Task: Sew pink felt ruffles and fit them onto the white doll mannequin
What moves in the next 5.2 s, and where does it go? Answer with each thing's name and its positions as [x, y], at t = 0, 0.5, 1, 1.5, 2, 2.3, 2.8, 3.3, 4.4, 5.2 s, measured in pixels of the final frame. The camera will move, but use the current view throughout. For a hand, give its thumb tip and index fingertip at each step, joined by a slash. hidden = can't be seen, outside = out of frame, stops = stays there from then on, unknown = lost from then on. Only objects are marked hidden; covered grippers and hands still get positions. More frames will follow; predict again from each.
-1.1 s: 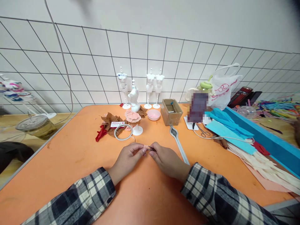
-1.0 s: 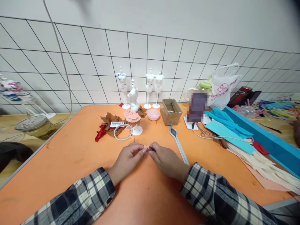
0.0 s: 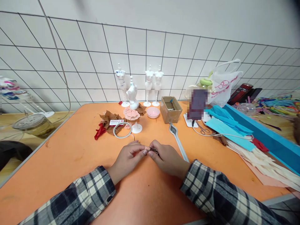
black thread snips: [154, 150] [153, 151] [154, 151] [152, 152] [153, 152] [152, 152] [152, 154] [151, 151] [168, 141] [168, 141]
pink felt bow-shaped ruffle: [147, 149] [147, 150] [148, 149] [148, 152] [148, 151] [149, 152] [149, 153] [150, 151] [143, 144] [150, 151]
left hand: [147, 150]/[151, 153] [148, 151]/[150, 154] [148, 150]/[151, 153] [147, 152]/[150, 155] [148, 152]/[150, 156] [147, 152]/[149, 156] [147, 154]/[150, 157] [149, 154]/[150, 158] [142, 144]/[145, 141] [144, 151]/[146, 153]
right hand: [149, 153]/[151, 152] [149, 153]/[152, 153] [149, 153]/[152, 153] [149, 154]/[152, 154] [149, 154]/[152, 155] [149, 154]/[152, 155] [148, 156]/[152, 156] [150, 152]/[152, 152] [147, 150]/[146, 154] [147, 157]/[146, 147]

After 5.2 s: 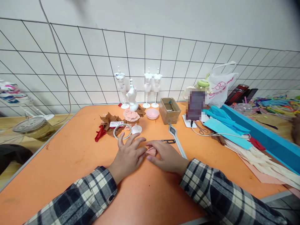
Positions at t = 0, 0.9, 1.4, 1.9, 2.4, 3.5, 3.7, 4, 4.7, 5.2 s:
black thread snips: [167, 141] [167, 141] [167, 141] [164, 141] [161, 141] [147, 144] [147, 145] stops
pink felt bow-shaped ruffle: [150, 151] [148, 148] [149, 149] [147, 153] [146, 146] [143, 142] [143, 142] [144, 143] [146, 145] [146, 146]
left hand: [144, 152]/[146, 153] [148, 153]/[148, 136] [145, 150]/[147, 152] [149, 154]/[150, 144] [144, 148]/[146, 150] [144, 145]/[146, 149] [143, 144]/[146, 148] [144, 144]/[145, 149] [146, 148]/[148, 153] [147, 149]/[148, 153]
right hand: [147, 157]/[147, 148] [151, 150]/[149, 152] [149, 153]/[145, 145] [151, 150]/[149, 151] [158, 144]/[156, 137] [149, 149]/[152, 153] [149, 150]/[152, 154] stops

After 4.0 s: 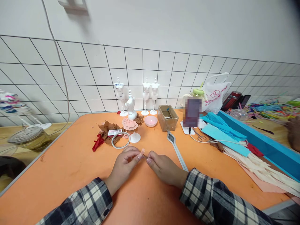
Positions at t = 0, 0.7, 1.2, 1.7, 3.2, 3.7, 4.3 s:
left hand: [142, 154]/[144, 159] [145, 157]/[147, 163] [146, 159]/[147, 163] [144, 157]/[146, 161] [146, 160]/[146, 166] stops

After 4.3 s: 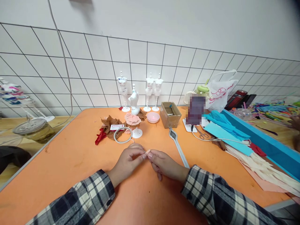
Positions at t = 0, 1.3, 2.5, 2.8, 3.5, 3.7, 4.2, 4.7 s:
black thread snips: hidden [157, 150] [157, 147] [153, 168] [149, 155] [149, 156] hidden hidden
pink felt bow-shaped ruffle: [148, 152] [148, 154] [143, 145] [143, 145] [148, 150] stops
left hand: [148, 154]/[148, 160] [146, 156]/[145, 157] [142, 146]/[141, 151] [143, 146]/[143, 150] [147, 151]/[147, 157] stops
right hand: [148, 154]/[148, 162] [149, 154]/[151, 158] [158, 143]/[153, 149] [148, 156]/[148, 164] [149, 155]/[147, 162] [149, 155]/[148, 163] [150, 154]/[151, 166] [149, 155]/[149, 164]

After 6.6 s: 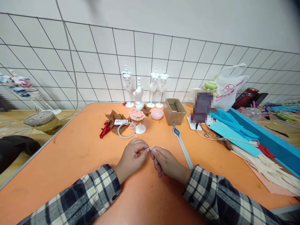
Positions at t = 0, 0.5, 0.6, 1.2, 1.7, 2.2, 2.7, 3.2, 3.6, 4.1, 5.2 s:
black thread snips: hidden hidden hidden [167, 139] [172, 142] [178, 145] stops
pink felt bow-shaped ruffle: [150, 148] [150, 148] [150, 148] [141, 141] [128, 135] [134, 136] [134, 138] [147, 142] [153, 142] [153, 148] [149, 146]
left hand: [150, 148]/[150, 156] [149, 150]/[151, 156] [150, 148]/[151, 154] [139, 135]/[144, 137] [127, 127]/[131, 128] [134, 130]/[136, 138] [134, 130]/[138, 137] [149, 145]/[149, 145] [149, 144]/[149, 148] [152, 150]/[152, 149] [150, 145]/[148, 146]
right hand: [153, 148]/[153, 159] [152, 149]/[153, 159] [153, 149]/[154, 158] [167, 141]/[166, 138] [157, 144]/[154, 143] [178, 110]/[174, 107] [157, 132]/[153, 129] [147, 145]/[147, 146] [154, 145]/[153, 146] [152, 146]/[154, 150] [151, 153]/[150, 147]

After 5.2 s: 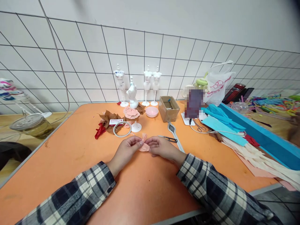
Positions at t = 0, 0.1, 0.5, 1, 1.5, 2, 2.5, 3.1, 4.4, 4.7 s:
right hand: [147, 150]/[145, 144] [147, 145]/[147, 142] [145, 143]/[146, 143] [148, 147]/[148, 139] [145, 146]/[147, 144] [149, 144]/[148, 144] [150, 146]/[147, 147] [150, 146]/[145, 146] [149, 147]/[144, 145] [147, 142]/[148, 134]

